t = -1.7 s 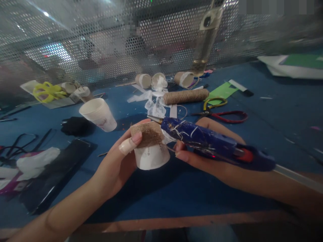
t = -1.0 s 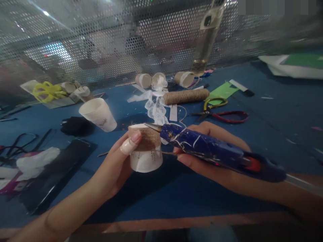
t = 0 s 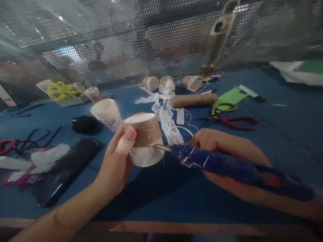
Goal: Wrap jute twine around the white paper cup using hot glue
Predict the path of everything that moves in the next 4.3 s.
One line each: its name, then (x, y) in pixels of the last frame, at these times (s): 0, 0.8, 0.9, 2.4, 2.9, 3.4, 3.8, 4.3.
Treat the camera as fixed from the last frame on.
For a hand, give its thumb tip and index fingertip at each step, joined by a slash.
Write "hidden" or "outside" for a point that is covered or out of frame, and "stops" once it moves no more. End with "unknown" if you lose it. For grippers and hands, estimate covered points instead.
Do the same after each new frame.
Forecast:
blue hot glue gun: (232, 169) (231, 169) (231, 169) (232, 168) (232, 166) (233, 163) stops
left hand: (120, 123)/(143, 119) (126, 128)/(140, 118) (127, 128)/(140, 118) (127, 125)/(142, 117) (126, 121)/(143, 119) (127, 123)/(144, 121) (124, 118)/(143, 119) (129, 124)/(149, 123)
right hand: (201, 164)/(215, 170) (202, 161)/(217, 166) (201, 160)/(217, 166) (202, 162)/(215, 161) unknown

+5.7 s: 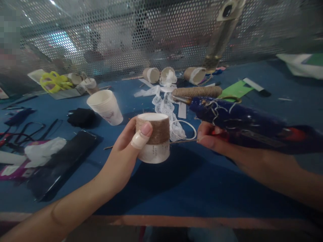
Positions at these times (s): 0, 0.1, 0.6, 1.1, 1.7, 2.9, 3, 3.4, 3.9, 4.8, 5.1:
twine-wrapped white paper cup: (153, 138) (154, 138) (156, 139) (159, 142) (166, 146) (154, 138) (153, 136) (148, 133) (146, 132) stops
blue hot glue gun: (248, 126) (249, 126) (235, 123) (233, 123) (228, 124) hidden hidden (238, 153) (241, 160) stops
left hand: (143, 123)/(156, 122) (143, 122)/(156, 122) (143, 121)/(158, 120) (144, 125)/(161, 122) (150, 131)/(166, 120) (143, 116)/(162, 120) (140, 113)/(161, 117) (133, 108)/(150, 111) (125, 109)/(149, 111) (130, 117)/(144, 109) (134, 118)/(146, 112)
right hand: (198, 137)/(203, 138) (197, 136)/(200, 136) (194, 134)/(199, 137) (192, 133)/(197, 133) (189, 135)/(201, 131) unknown

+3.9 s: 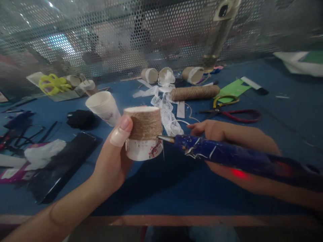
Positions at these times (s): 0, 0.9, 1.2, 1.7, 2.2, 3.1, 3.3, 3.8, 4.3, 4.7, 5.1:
twine-wrapped white paper cup: (144, 132) (143, 132) (143, 131) (142, 132) (142, 132) (143, 132) (143, 132) (142, 132) (148, 134) stops
blue hot glue gun: (238, 159) (238, 159) (238, 159) (237, 158) (236, 158) (235, 158) (235, 157) (233, 154) (240, 135) (227, 132) (226, 131)
left hand: (123, 110)/(147, 112) (128, 118)/(142, 110) (132, 119)/(144, 113) (130, 117)/(142, 112) (128, 120)/(142, 111) (121, 108)/(144, 107) (126, 111)/(146, 109) (120, 107)/(144, 109) (128, 114)/(144, 114) (134, 115)/(149, 115) (131, 115)/(150, 114)

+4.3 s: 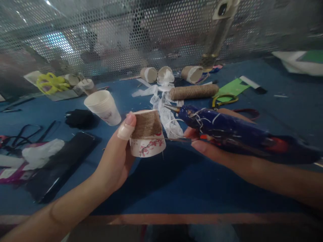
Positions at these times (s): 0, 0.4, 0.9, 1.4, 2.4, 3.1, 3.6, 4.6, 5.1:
twine-wrapped white paper cup: (147, 133) (149, 134) (149, 134) (150, 134) (145, 132) (141, 131) (145, 135) (152, 140) (156, 143)
blue hot glue gun: (238, 133) (226, 130) (224, 129) (236, 123) hidden (255, 118) (250, 114) (235, 117) (232, 117)
left hand: (126, 113)/(143, 113) (133, 114)/(148, 114) (130, 114)/(148, 113) (134, 116)/(147, 114) (133, 114)/(146, 113) (143, 118)/(139, 113) (143, 119)/(149, 117) (140, 121)/(154, 118) (141, 125)/(158, 121)
right hand: (190, 141)/(193, 134) (188, 141)/(194, 139) (188, 137)/(195, 137) (193, 130)/(199, 129) unknown

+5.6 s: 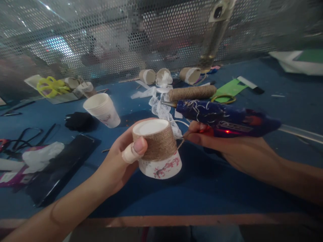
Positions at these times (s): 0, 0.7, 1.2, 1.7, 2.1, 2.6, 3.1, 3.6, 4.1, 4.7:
twine-wrapped white paper cup: (157, 148) (165, 155) (163, 152) (159, 153) (161, 162) (157, 155) (147, 138) (145, 137) (149, 139) (150, 139)
blue hot glue gun: (226, 120) (223, 122) (216, 120) (213, 119) (212, 122) (238, 119) (269, 166) (232, 137) (248, 164) (244, 166)
left hand: (141, 134)/(158, 125) (151, 153)/(165, 130) (148, 131)/(167, 129) (151, 135)/(166, 129) (148, 149)/(171, 130) (145, 137)/(166, 129) (133, 118)/(153, 120) (136, 114)/(154, 120) (134, 116)/(153, 118) (136, 122)/(153, 121)
right hand: (188, 134)/(191, 133) (185, 140)/(190, 138) (187, 134)/(190, 136) (185, 134)/(188, 136) (181, 137)/(191, 132) (190, 133)/(195, 133) (200, 186)/(211, 171) (196, 141)/(208, 142) (216, 166)/(231, 165) (213, 164)/(223, 168)

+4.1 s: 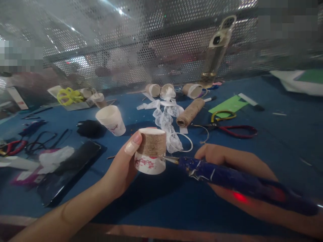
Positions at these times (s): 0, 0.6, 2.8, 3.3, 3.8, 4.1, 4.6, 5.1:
twine-wrapped white paper cup: (151, 151) (152, 151) (151, 150) (148, 146) (153, 151) (157, 153) stops
blue hot glue gun: (239, 182) (236, 183) hidden (239, 175) (234, 154) (220, 156) (215, 150) (215, 145)
left hand: (139, 130)/(156, 132) (141, 136)/(155, 135) (136, 133)/(152, 132) (135, 128)/(148, 129) (143, 137)/(156, 136) (145, 140)/(157, 137) (150, 142)/(160, 140) (154, 144)/(159, 137)
right hand: (211, 181)/(224, 180) (208, 178)/(217, 183) unknown

